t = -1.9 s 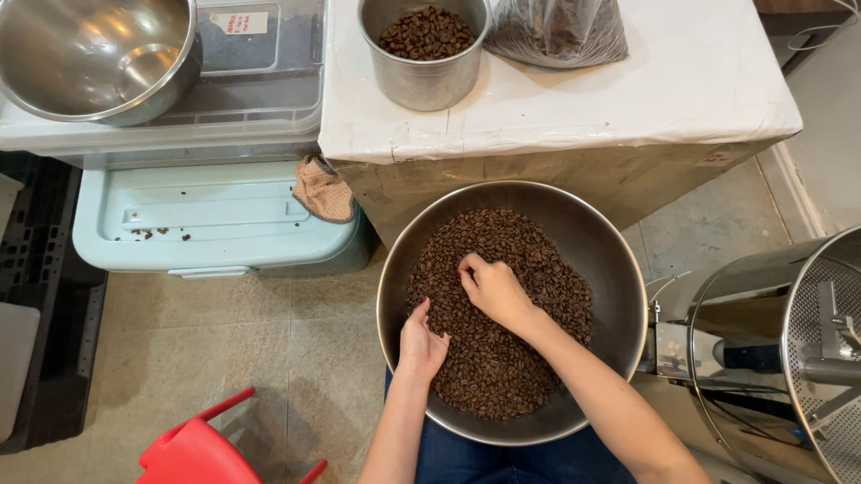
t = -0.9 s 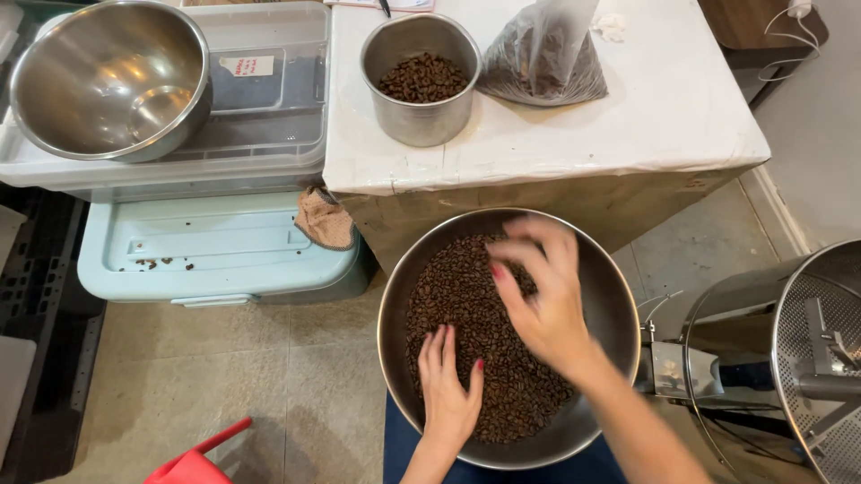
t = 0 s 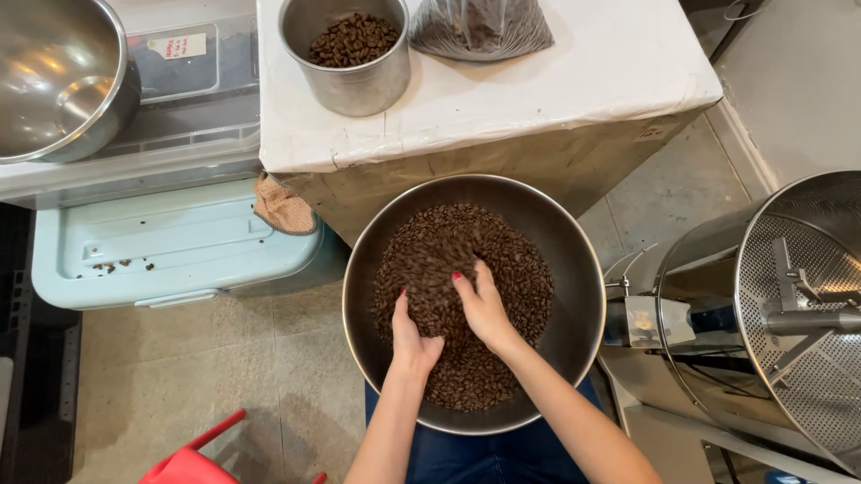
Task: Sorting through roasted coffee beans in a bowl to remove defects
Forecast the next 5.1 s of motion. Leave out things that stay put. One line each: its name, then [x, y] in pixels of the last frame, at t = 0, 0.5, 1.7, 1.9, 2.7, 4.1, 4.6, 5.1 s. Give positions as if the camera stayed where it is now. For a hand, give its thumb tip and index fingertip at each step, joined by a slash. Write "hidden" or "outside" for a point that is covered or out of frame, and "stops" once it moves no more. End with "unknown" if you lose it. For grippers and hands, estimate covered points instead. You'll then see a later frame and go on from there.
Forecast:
left hand: [410, 284]/[429, 278] [406, 304]/[426, 292] [411, 296]/[427, 285] stops
right hand: [450, 261]/[474, 253] [512, 280]/[504, 271] [471, 273]/[455, 271] [450, 285]/[443, 278] [440, 269]/[431, 265] [419, 258]/[415, 257] [428, 237]/[419, 241] [424, 233]/[423, 234]

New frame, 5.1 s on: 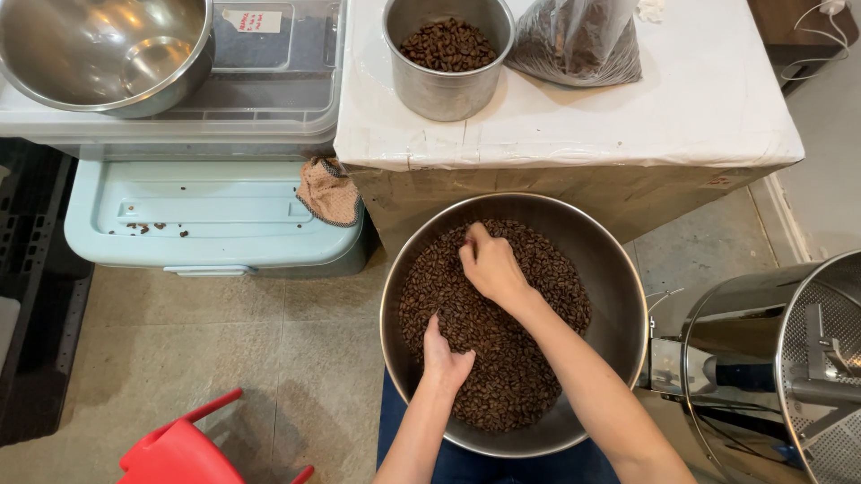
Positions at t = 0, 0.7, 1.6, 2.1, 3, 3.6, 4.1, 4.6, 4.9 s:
right hand: [469, 244]/[466, 244] [450, 258]/[450, 256] [453, 280]/[447, 278] [523, 304]/[520, 295] [454, 266]/[450, 267] [474, 278]/[468, 271] [497, 268]/[487, 267] [504, 279]/[492, 278] [493, 283]/[482, 275]

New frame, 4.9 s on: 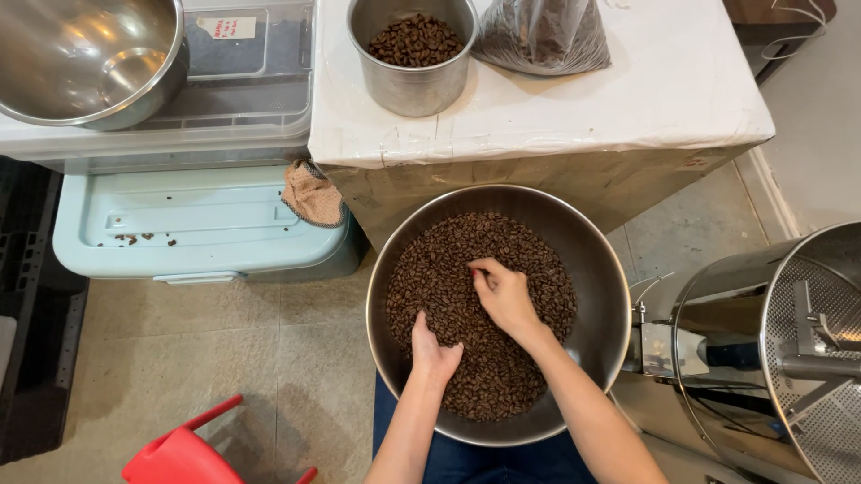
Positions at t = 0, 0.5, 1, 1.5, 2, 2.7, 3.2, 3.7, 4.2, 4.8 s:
right hand: [480, 275]/[469, 268] [466, 266]/[460, 262] [497, 308]/[493, 314] [473, 319]/[465, 315] [512, 283]/[497, 295] [465, 278]/[463, 278] [456, 304]/[444, 302] [506, 292]/[492, 303] [472, 329]/[464, 327] [491, 315]/[485, 306]

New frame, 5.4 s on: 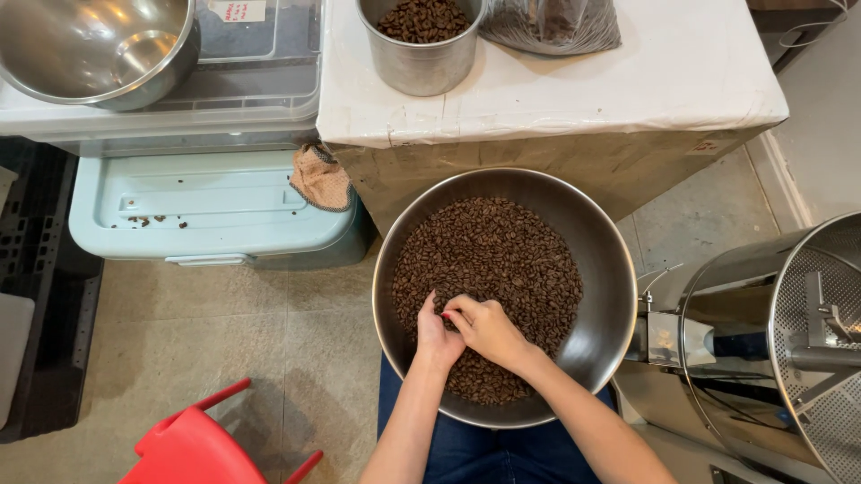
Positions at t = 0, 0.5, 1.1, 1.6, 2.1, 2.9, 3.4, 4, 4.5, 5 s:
right hand: [452, 311]/[443, 308] [537, 280]/[524, 295] [517, 281]/[506, 278] [492, 305]/[483, 299] [507, 302]/[505, 295] [497, 309]/[490, 305] [496, 308]/[488, 303] [501, 298]/[486, 301] [521, 297]/[525, 304] [488, 340]/[476, 331]

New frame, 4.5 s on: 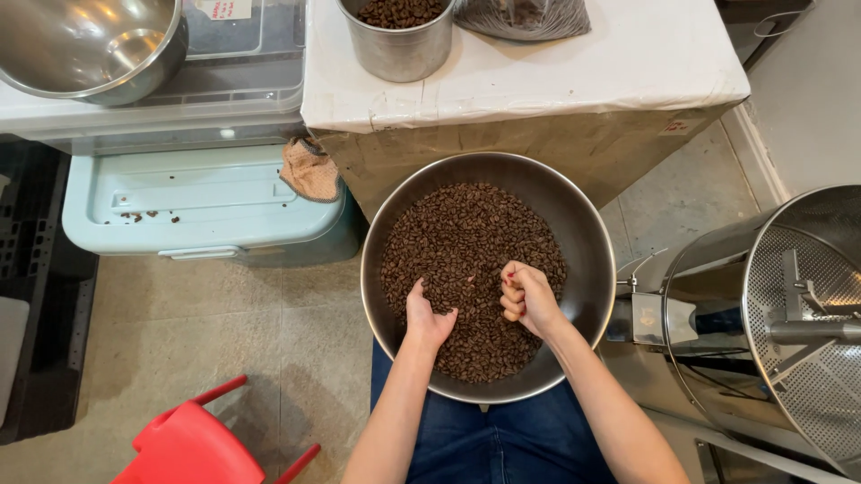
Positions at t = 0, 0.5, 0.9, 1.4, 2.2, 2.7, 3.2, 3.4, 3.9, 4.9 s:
pile of roasted coffee beans: [471, 280] [470, 278] [471, 280] [470, 280] [470, 278] [472, 279] [471, 279] [471, 279] [472, 281] [455, 291]
left hand: [429, 272]/[444, 266] [430, 274]/[445, 267] [429, 277]/[442, 270] [428, 279]/[440, 272] [430, 277]/[442, 269] [429, 278]/[441, 275] [431, 276]/[442, 268] [432, 278]/[443, 269] [432, 281]/[443, 272] [480, 323]/[492, 317]
right hand: [506, 276]/[510, 283] [476, 320]/[464, 312] [491, 299]/[484, 310] [496, 314]/[484, 322] [487, 335]/[483, 334] [505, 315]/[502, 323] [485, 298]/[475, 297] [475, 296]/[468, 293] [492, 276]/[490, 283] [449, 113]/[437, 100]

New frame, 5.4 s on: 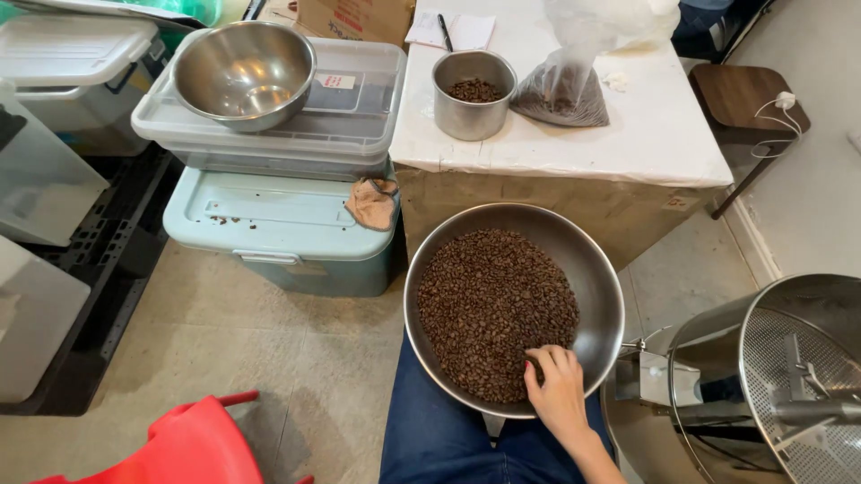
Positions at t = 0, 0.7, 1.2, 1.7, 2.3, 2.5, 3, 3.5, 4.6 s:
right hand: [527, 371]/[526, 359] [526, 374]/[527, 366] [507, 384]/[486, 373] [522, 308]/[503, 297] [503, 349]/[513, 320] [512, 304]/[509, 297] [494, 289]/[493, 282] [520, 287]/[514, 286] [478, 308]/[469, 301]

